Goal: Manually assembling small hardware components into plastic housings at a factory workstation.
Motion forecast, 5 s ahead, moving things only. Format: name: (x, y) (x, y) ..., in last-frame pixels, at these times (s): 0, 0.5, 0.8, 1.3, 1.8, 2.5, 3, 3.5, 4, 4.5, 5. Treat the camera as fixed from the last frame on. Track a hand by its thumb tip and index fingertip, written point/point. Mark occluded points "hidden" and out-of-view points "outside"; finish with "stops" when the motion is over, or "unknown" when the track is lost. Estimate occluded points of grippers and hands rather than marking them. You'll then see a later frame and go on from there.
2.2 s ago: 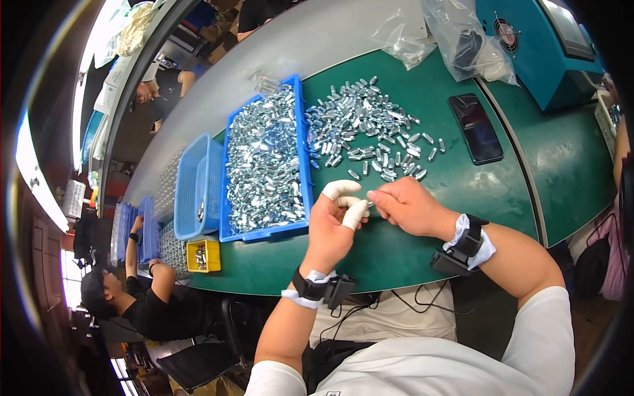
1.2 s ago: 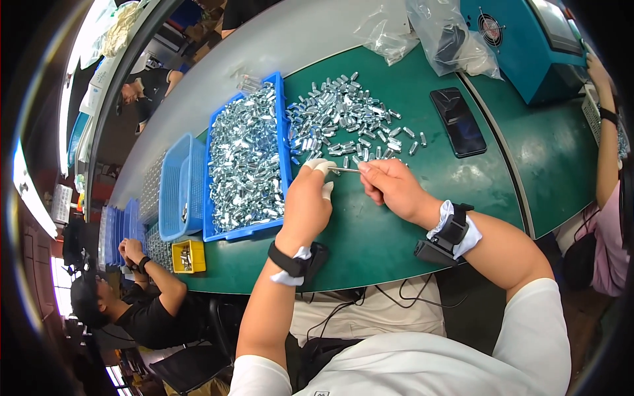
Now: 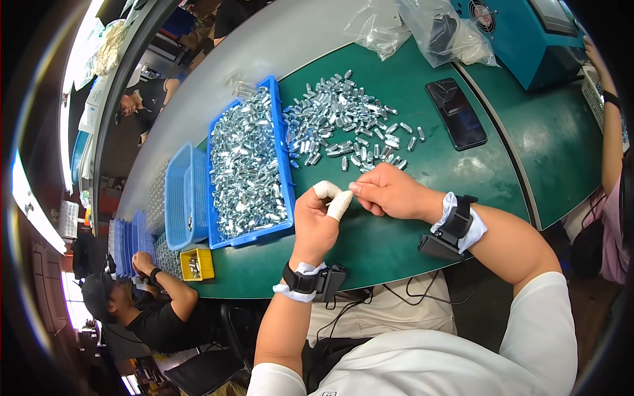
thin metal rod: (351, 191) (343, 189) (343, 191) (341, 184) (348, 160) (340, 187) (352, 192) (341, 186) (341, 176) (341, 177) (343, 190)
small silver metal sleeve: (344, 195) (306, 196) hidden hidden hidden hidden hidden hidden hidden hidden hidden
small silver metal sleeve: (345, 163) (345, 163) (345, 163) (345, 163) (340, 164) (321, 191) (345, 196) (304, 193) hidden hidden hidden
small silver metal sleeve: hidden hidden hidden hidden hidden hidden hidden hidden hidden (312, 186) (331, 196)
left hand: (349, 194)/(345, 200) (308, 202)/(305, 199) (274, 200)/(272, 186) (248, 203)/(243, 191) (343, 170)/(341, 158) (319, 191)/(321, 182) (347, 194)/(345, 198) (304, 193)/(305, 195) (308, 168)/(309, 156) (308, 188)/(309, 181) (327, 192)/(330, 190)
right hand: (352, 187)/(372, 209) (355, 181)/(375, 205) (355, 181)/(376, 203) (354, 175)/(373, 199) (366, 153)/(374, 179) (352, 179)/(370, 202) (352, 187)/(373, 207) (355, 177)/(371, 201) (355, 169)/(369, 195) (356, 170)/(370, 195) (352, 183)/(368, 204)

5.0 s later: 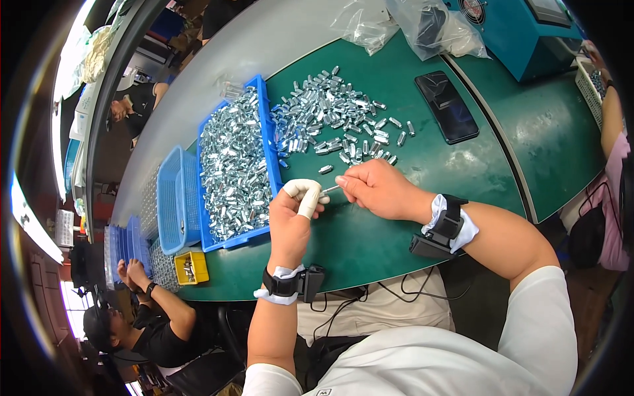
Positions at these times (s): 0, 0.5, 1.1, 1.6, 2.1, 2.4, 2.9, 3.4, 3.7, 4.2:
thin metal rod: (332, 188) (341, 190) (335, 193) (329, 174) (330, 171) (331, 180) (340, 184) (326, 188) (330, 170) (333, 166)
small silver metal sleeve: (320, 194) (335, 193) (328, 198) hidden hidden hidden hidden hidden hidden hidden
small silver metal sleeve: (326, 169) (326, 169) (326, 169) (326, 169) (308, 174) (319, 184) (334, 188) hidden hidden hidden
left hand: (316, 191)/(319, 188) (337, 196)/(330, 191) (338, 195)/(330, 192) (270, 172)/(265, 165) (306, 176)/(306, 163) (314, 181)/(316, 175) (338, 186)/(338, 193) (275, 194)/(273, 192) (316, 177)/(311, 156) (318, 168)/(317, 162)
right hand: (340, 180)/(358, 201) (341, 183)/(362, 206) (340, 184)/(364, 207) (343, 167)/(359, 193) (346, 162)/(358, 189) (340, 172)/(356, 197) (341, 179)/(359, 202) (340, 177)/(360, 201) (346, 160)/(358, 188) (349, 156)/(360, 185)

